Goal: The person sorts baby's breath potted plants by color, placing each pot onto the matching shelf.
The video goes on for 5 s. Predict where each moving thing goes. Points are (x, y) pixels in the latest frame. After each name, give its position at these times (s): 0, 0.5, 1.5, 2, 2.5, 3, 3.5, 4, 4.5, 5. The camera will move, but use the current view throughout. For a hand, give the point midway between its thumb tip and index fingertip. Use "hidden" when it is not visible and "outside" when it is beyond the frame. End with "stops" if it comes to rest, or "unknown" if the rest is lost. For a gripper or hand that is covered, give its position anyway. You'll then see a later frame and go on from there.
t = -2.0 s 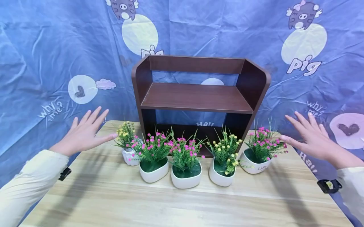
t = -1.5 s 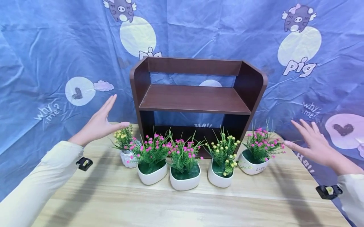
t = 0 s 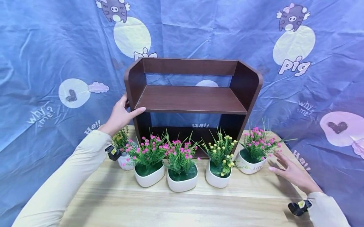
pink baby's breath in white pot lettered 'Life': (253, 154) (253, 154) (251, 156) (252, 158) (252, 158) (259, 157) (267, 143) (264, 127) (236, 110) (198, 86)
right hand: (279, 160) (270, 161) (261, 162) (263, 164) (263, 166) (273, 162) (278, 154) (275, 142) (247, 122) (207, 93)

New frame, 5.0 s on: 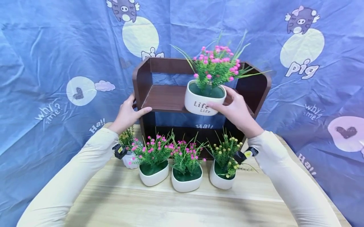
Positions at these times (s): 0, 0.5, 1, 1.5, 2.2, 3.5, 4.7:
pink baby's breath in white pot lettered 'Life': (208, 87) (182, 77) (169, 73) (164, 76) stops
right hand: (215, 94) (190, 80) (176, 77) (171, 80) (167, 81) (177, 83) (217, 124)

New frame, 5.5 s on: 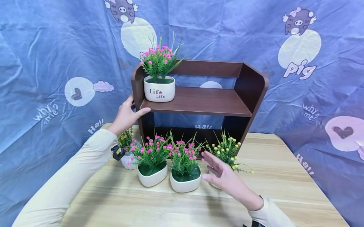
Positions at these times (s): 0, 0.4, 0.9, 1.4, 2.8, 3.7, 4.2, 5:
pink baby's breath in plain white pot: (185, 168) (185, 168) (185, 168) (186, 168) (191, 163) (208, 127) (210, 98) (206, 75)
right hand: (208, 165) (202, 172) (199, 174) (196, 176) (201, 172) (216, 139) (219, 109) (213, 82)

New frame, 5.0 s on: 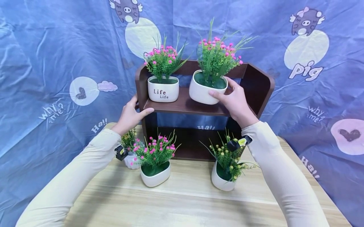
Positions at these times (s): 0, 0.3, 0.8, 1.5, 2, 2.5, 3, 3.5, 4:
pink baby's breath in plain white pot: (210, 76) (205, 77) (199, 79) (195, 79) stops
right hand: (218, 83) (213, 82) (207, 84) (204, 84) (206, 84) (206, 84) (207, 85) (216, 89) (216, 98)

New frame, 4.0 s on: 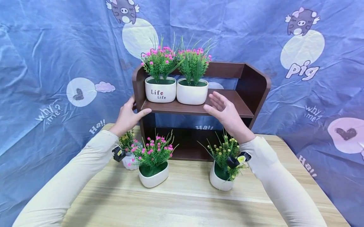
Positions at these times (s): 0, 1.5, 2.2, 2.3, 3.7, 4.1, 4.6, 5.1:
right hand: (213, 98) (200, 139) (190, 154) (189, 155) (170, 166) (165, 166) (164, 166) (162, 170)

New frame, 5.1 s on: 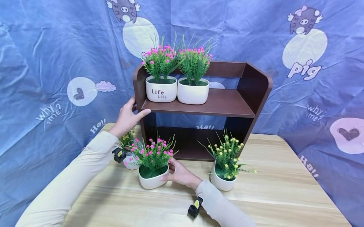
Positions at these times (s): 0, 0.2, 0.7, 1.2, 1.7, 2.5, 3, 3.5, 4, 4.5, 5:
pink baby's breath in plain white pot: (153, 165) (153, 165) (155, 164) (162, 157) (175, 143) (202, 119) (222, 105) (232, 95) (232, 92) (231, 90) (230, 88)
right hand: (163, 170) (163, 170) (164, 169) (173, 163) (183, 153) (210, 132) (229, 119) (240, 106) (241, 103) (240, 99) (240, 96)

